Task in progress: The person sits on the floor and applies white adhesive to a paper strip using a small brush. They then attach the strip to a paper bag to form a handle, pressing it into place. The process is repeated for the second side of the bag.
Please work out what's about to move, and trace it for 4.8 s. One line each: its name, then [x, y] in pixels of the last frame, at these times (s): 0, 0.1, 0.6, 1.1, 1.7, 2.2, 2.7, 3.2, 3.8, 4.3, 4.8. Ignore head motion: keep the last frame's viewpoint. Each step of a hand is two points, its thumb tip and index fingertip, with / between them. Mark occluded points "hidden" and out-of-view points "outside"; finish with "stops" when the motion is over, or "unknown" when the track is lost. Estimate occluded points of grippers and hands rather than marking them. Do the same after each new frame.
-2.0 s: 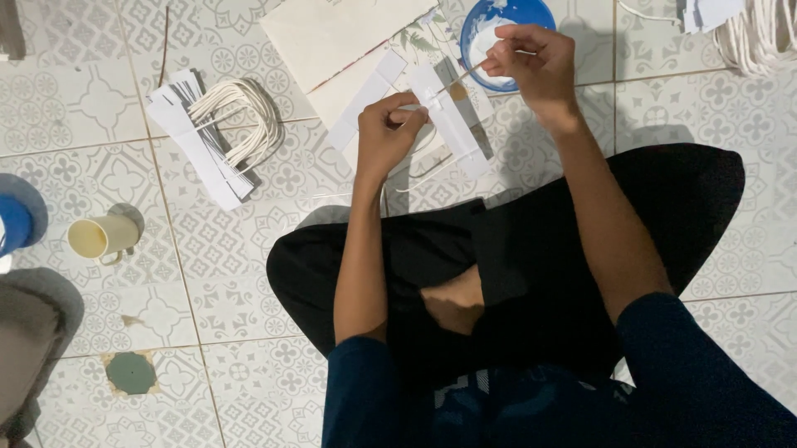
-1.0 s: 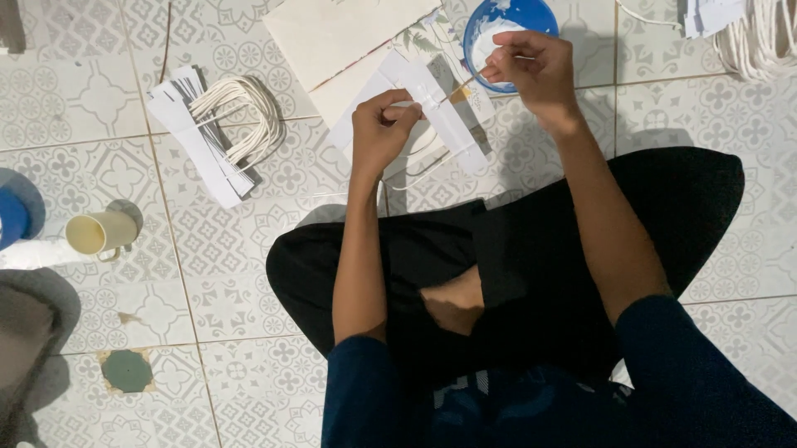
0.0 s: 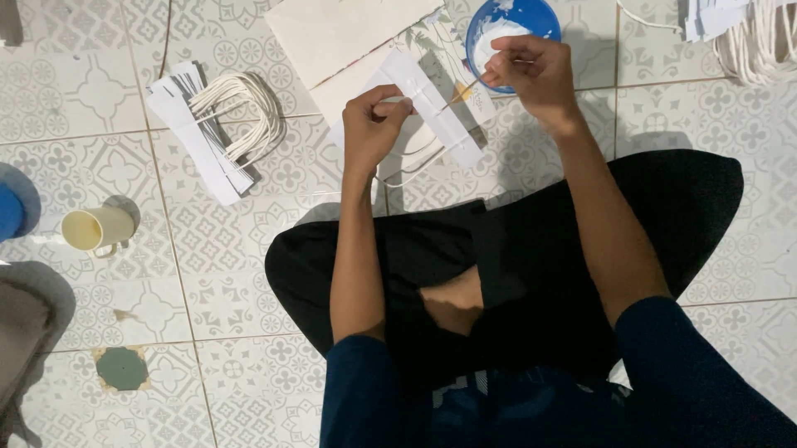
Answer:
thin wooden glue stick: [472, 86] [472, 86] [468, 91] [468, 94] [470, 95] [472, 99] [527, 38] [531, 56] stops
white paper strip with cord handle: [432, 109] [431, 108] [426, 106] [422, 104] [413, 101] [408, 98] [414, 90] [427, 41] [552, 35] [556, 42] [409, 170]
left hand: [405, 106]/[408, 97] [403, 105]/[405, 95] [396, 104]/[397, 93] [390, 102]/[394, 94] [379, 100]/[380, 90] [373, 98]/[375, 89] [376, 93]/[374, 87] [391, 88]/[400, 83] [400, 166]/[391, 114] [396, 155]/[389, 116] [375, 130]/[374, 133]
right hand: [492, 63]/[494, 46] [492, 63]/[492, 47] [489, 68]/[490, 50] [489, 70]/[488, 53] [489, 74]/[489, 55] [489, 78]/[489, 58] [549, 31]/[570, 8] [463, 86]/[448, 90] [558, 38]/[542, 38] [555, 52]/[541, 50] [442, 214]/[434, 221]

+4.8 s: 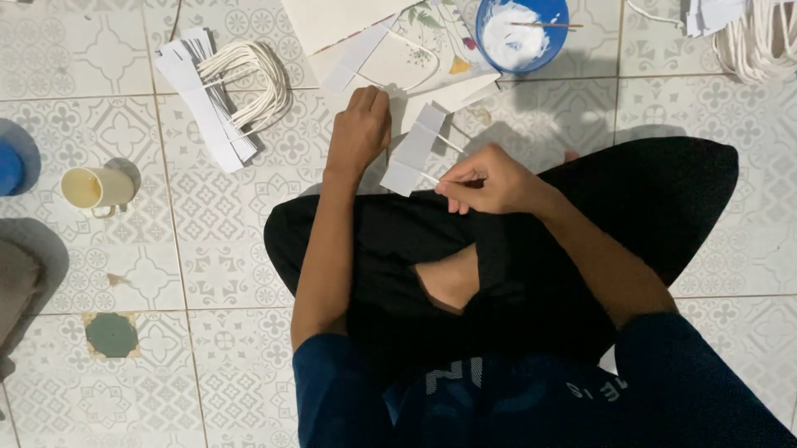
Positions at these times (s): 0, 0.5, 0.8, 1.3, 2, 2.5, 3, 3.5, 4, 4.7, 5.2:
white paper strip with cord handle: [415, 148] [410, 130] [419, 119] [423, 121] [434, 121] [435, 127] [437, 127] [462, 106] stops
cream floral paper bag: [386, 37] [373, 43] [377, 46] [386, 60] [393, 63] [395, 70] [397, 70] [355, 18] stops
left hand: [383, 108]/[382, 111] [364, 113]/[370, 108] [377, 110]/[374, 106] [396, 123]/[392, 122] [398, 129]/[394, 133] [401, 127]/[399, 131] [399, 130]/[397, 135] [397, 149]/[394, 105] [378, 135]/[393, 104] [342, 96]/[340, 83] [357, 111]/[354, 86]
right hand: [446, 190]/[438, 197] [432, 176]/[429, 191] [439, 160]/[449, 164] [429, 155]/[444, 165] [472, 137]/[483, 134] [475, 134]/[481, 139] [475, 134]/[482, 140] [455, 125]/[459, 91] [401, 167]/[399, 131] [467, 96]/[468, 82] [435, 77]/[444, 75]

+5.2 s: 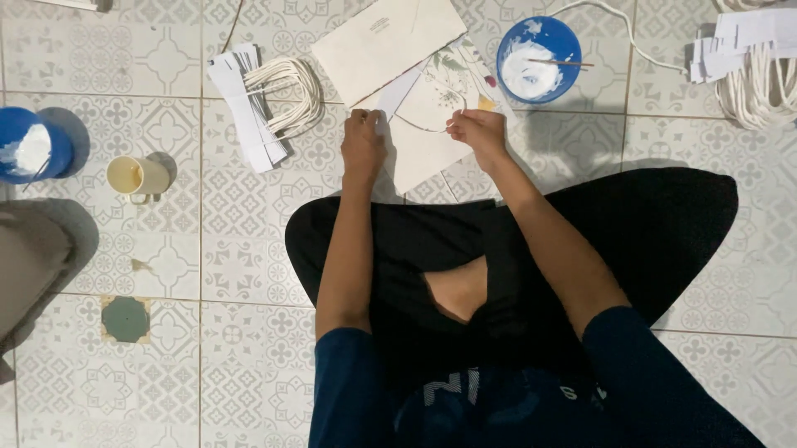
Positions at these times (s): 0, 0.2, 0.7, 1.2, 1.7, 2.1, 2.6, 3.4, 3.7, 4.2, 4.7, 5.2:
thin wooden glue stick: [559, 62] [559, 62] [559, 62] [548, 63] [549, 64] [548, 59] [559, 54] [561, 46] [514, 66] [473, 88] [473, 88] [479, 83]
white paper strip with cord handle: [398, 91] [426, 92] [425, 37] [419, 87] [431, 92] [436, 88] [435, 90] [440, 92] [471, 85] stops
left hand: [380, 139]/[379, 117] [388, 138]/[360, 99] [366, 109]/[413, 62] [369, 106]/[377, 75] [381, 110]/[393, 81] [384, 109]/[396, 81] [403, 110]/[408, 85] [413, 111]/[420, 115] [447, 114]/[430, 85] [453, 113]/[441, 86] stops
right hand: [454, 114]/[462, 113] [472, 113]/[476, 114] [476, 133]/[474, 119] [553, 67]/[563, 54] [575, 62]/[573, 61] [575, 58]/[588, 54] [598, 48]/[594, 48] [609, 46]/[607, 43] [569, 51]/[566, 49] [517, 71]/[518, 67] [517, 73]/[516, 69] [526, 66]/[529, 62]

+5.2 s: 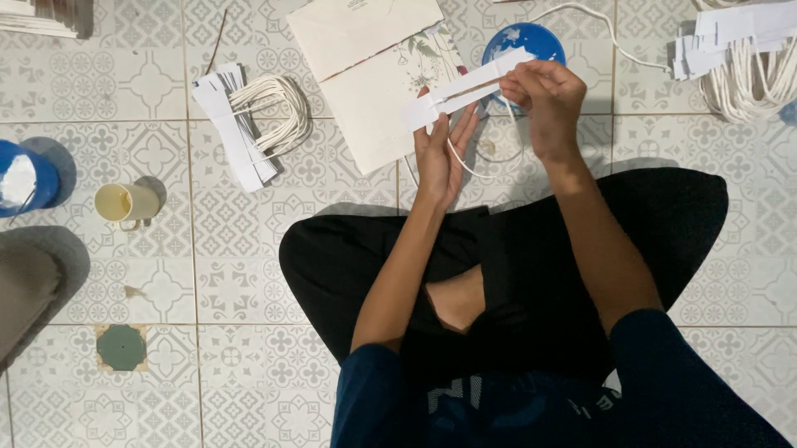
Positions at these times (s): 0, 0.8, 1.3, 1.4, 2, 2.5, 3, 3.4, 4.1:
thin wooden glue stick: [473, 88] [475, 88] [470, 91] [473, 89] [482, 84] [488, 82] [497, 78] [509, 74] [519, 69]
right hand: [520, 70]/[522, 65] [522, 68]/[522, 63] [515, 72]/[516, 67] [518, 72]/[519, 66] [525, 67]/[526, 62] [533, 64]/[534, 59] [540, 61]/[543, 52] [548, 59]/[552, 48] [558, 55]/[564, 44]

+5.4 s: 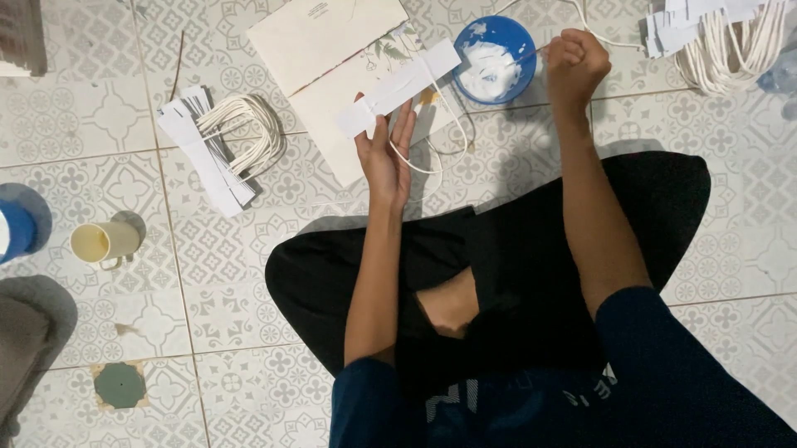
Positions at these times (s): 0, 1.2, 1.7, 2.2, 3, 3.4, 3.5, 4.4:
thin wooden glue stick: [526, 56] [485, 58] [489, 56] [496, 53] [495, 54] [504, 50] [499, 52] [479, 62]
white paper strip with cord handle: [400, 88] [426, 88] stops
left hand: [379, 120]/[377, 116] [401, 119]/[399, 106] [400, 120]/[393, 99] stops
right hand: [567, 39]/[560, 35] [529, 41]/[528, 34] [533, 40]/[533, 32] [539, 37]/[541, 26] [538, 37]/[540, 25] [545, 37]/[548, 24] [539, 37]/[544, 24] [518, 44]/[522, 31]

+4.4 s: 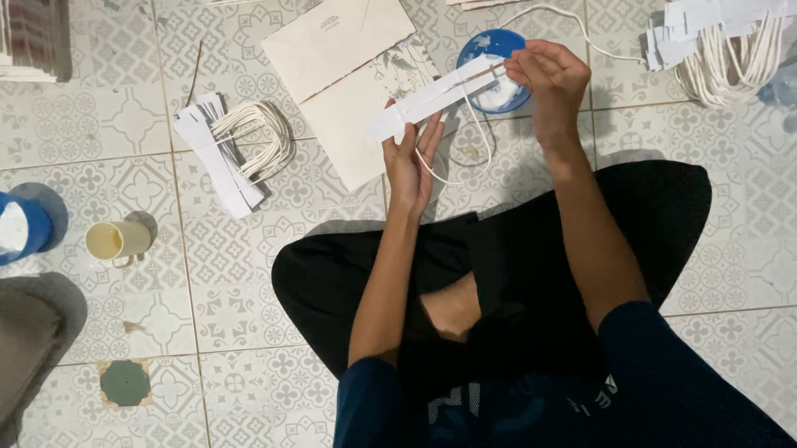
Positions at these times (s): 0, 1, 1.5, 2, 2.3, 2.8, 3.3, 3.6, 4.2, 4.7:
thin wooden glue stick: [483, 72] [468, 79] [444, 95] [443, 97] [436, 102] [439, 99] [515, 43] [484, 79] [445, 94] [445, 96]
white paper strip with cord handle: [432, 97] [434, 97] [435, 99] [435, 99] [436, 100] [437, 101] [434, 104] [422, 130] [425, 139] [424, 140]
left hand: [410, 127]/[396, 103] [413, 126]/[399, 101] [417, 126]/[419, 121] [418, 125]/[407, 102] [418, 126]/[419, 114] [420, 128]/[414, 107] [411, 122]/[415, 126] [400, 129]/[402, 136] [404, 134]/[410, 128] [404, 135]/[406, 133]
right hand: [522, 56]/[526, 43] [511, 61]/[514, 47] [480, 80]/[484, 65] [481, 80]/[484, 63] [473, 89]/[474, 73] [471, 91]/[476, 72] [572, 31]/[578, 18] [528, 47]/[534, 34] [483, 68]/[485, 59] [481, 70]/[484, 61]

